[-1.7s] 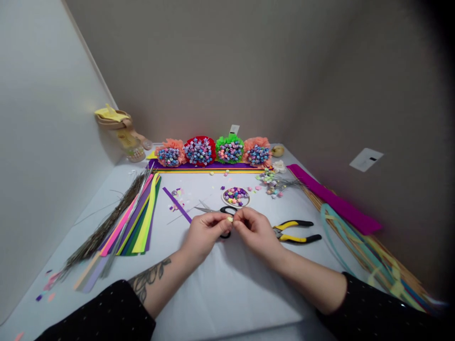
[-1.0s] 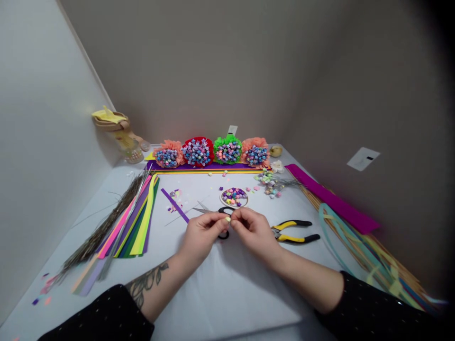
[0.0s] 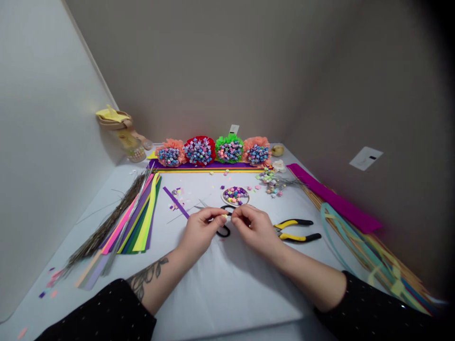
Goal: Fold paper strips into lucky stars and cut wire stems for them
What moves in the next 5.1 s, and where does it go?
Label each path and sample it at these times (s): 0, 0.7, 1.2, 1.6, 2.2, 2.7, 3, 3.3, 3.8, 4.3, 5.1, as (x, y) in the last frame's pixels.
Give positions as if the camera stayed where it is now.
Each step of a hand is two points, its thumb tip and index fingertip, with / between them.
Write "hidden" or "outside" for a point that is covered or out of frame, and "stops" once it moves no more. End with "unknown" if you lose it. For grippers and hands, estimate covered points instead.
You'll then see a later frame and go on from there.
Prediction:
pale yellow paper star: (229, 218) (229, 219) (228, 217) (228, 218) (228, 219) (228, 218) (229, 217) (230, 215) (234, 211) (247, 207) (260, 211)
left hand: (226, 217)/(227, 215) (231, 222)/(231, 221) (228, 218)/(227, 216) (231, 220)/(229, 219) (230, 220)/(229, 220) (230, 221)/(227, 220) (230, 222)/(222, 202) (229, 220)/(219, 199) (216, 208)/(221, 205) (220, 223)/(241, 219) (223, 238)/(243, 227)

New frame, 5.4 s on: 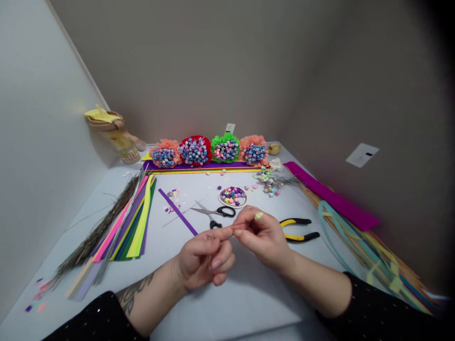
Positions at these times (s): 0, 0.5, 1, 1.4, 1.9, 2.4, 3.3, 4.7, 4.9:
pale yellow paper star: (258, 216) (259, 202) (253, 205) (252, 205) (252, 204) (247, 207) (227, 213) (227, 222) (225, 222)
thin silver wire stem: hidden hidden hidden (249, 239) (250, 239) (249, 242) hidden (218, 261) (215, 266)
left hand: (220, 243)/(245, 231) (229, 240)/(232, 209) (231, 240)/(235, 212) (231, 241)/(237, 211) (226, 229)/(230, 207) (225, 232)/(213, 242) (222, 221)/(222, 214) (221, 227)/(224, 226) (219, 228)/(224, 227)
right hand: (236, 231)/(237, 232) (239, 216)/(241, 211) (235, 220)/(236, 221) (237, 220)/(238, 223) (237, 218)/(239, 221) (235, 222)/(235, 225) (228, 220)/(233, 222) (235, 224)/(232, 229) (233, 224)/(231, 231)

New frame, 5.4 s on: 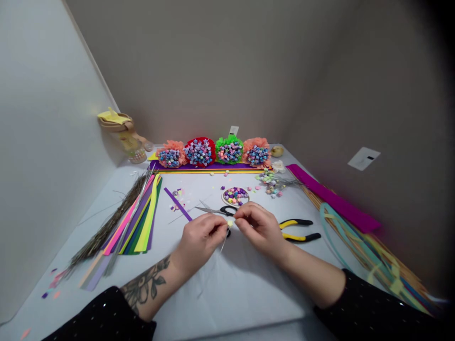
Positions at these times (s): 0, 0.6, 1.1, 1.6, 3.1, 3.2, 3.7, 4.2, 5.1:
pale yellow paper star: (230, 224) (234, 230) (232, 226) (240, 216) (236, 210) (236, 210) (225, 219) (211, 209) (235, 202)
thin silver wire stem: (217, 261) (203, 269) (222, 250) hidden (229, 188) (229, 189) (230, 200) (231, 212) (230, 229)
left hand: (224, 227)/(226, 229) (228, 232)/(230, 236) (224, 232)/(229, 231) (226, 227)/(225, 237) (214, 208)/(221, 203) (216, 209)/(221, 208) (229, 227)/(230, 216) (217, 212)/(205, 200) (231, 227)/(230, 236)
right hand: (239, 220)/(237, 222) (238, 227)/(241, 232) (235, 236)/(235, 220) (238, 221)/(242, 217) (235, 213)/(239, 216) (236, 214)/(239, 217) (226, 221)/(232, 227) (239, 210)/(241, 216) (232, 217)/(229, 217)

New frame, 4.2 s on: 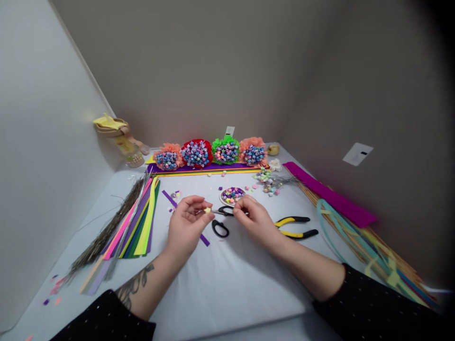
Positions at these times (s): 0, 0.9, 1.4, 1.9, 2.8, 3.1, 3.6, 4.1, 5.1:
pale yellow paper star: (208, 210) (231, 202) (245, 197) hidden hidden hidden hidden hidden hidden
thin silver wire stem: (227, 212) (227, 229) (232, 224) (229, 229) (229, 233) (229, 230) stops
left hand: (214, 213)/(202, 202) (228, 227)/(228, 236) (230, 234)/(230, 242) (227, 230)/(226, 237) (226, 229)/(231, 234) (232, 233)/(228, 237) stops
right hand: (236, 209)/(238, 215) (229, 217)/(226, 217) (237, 206)/(240, 210) (230, 218)/(233, 220) (229, 219)/(232, 223) (229, 220)/(232, 226) (228, 220)/(232, 225) (227, 221)/(231, 225) (231, 216)/(234, 219)

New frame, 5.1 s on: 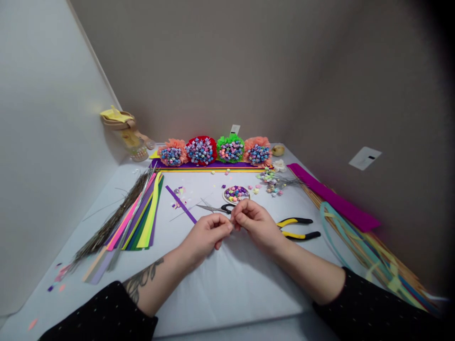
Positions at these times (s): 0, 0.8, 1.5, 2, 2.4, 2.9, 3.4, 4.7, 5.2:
thin silver wire stem: (233, 224) (235, 219) (238, 217) (237, 218) (239, 210) (295, 168) (288, 175) hidden hidden
yellow and black pliers: (289, 229) (289, 229) (289, 229) (289, 229) (289, 229) (289, 229) (289, 229) (281, 237) (266, 227)
left hand: (233, 228)/(231, 233) (232, 228)/(229, 232) (232, 224)/(229, 228) (233, 230)/(227, 232) (227, 215)/(231, 213) (214, 206)/(217, 208) (213, 207)/(215, 205) (179, 205)/(184, 206) (180, 195)/(188, 197)
right hand: (235, 214)/(238, 217) (243, 206)/(240, 205) (246, 203)/(247, 203) (243, 204)/(243, 207) (246, 202)/(247, 205) (298, 171)/(293, 171) (290, 174)/(285, 176) (299, 241)/(290, 227) (285, 222)/(290, 239)

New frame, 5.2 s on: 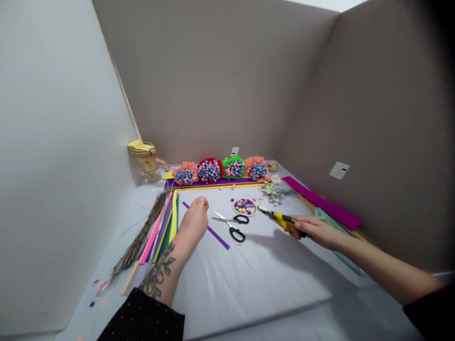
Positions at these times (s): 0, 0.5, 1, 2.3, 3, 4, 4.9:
yellow and black pliers: (280, 220) (262, 192) (261, 191) (265, 191) (266, 191) (259, 194) (258, 194)
thin silver wire piece: hidden (218, 200) (226, 203) (226, 205) (225, 203) (230, 207) (231, 209)
left hand: (203, 207)/(208, 209) (206, 205)/(212, 202) (215, 209)/(221, 205) (216, 208)/(219, 210) (215, 210)/(218, 208) (219, 214)/(223, 210) (220, 216)/(226, 213)
right hand: (291, 223)/(296, 238) (255, 212)/(246, 205) (257, 216)/(248, 210) (263, 220)/(258, 226) (257, 215)/(253, 203) (255, 217)/(248, 206) (256, 218)/(249, 211)

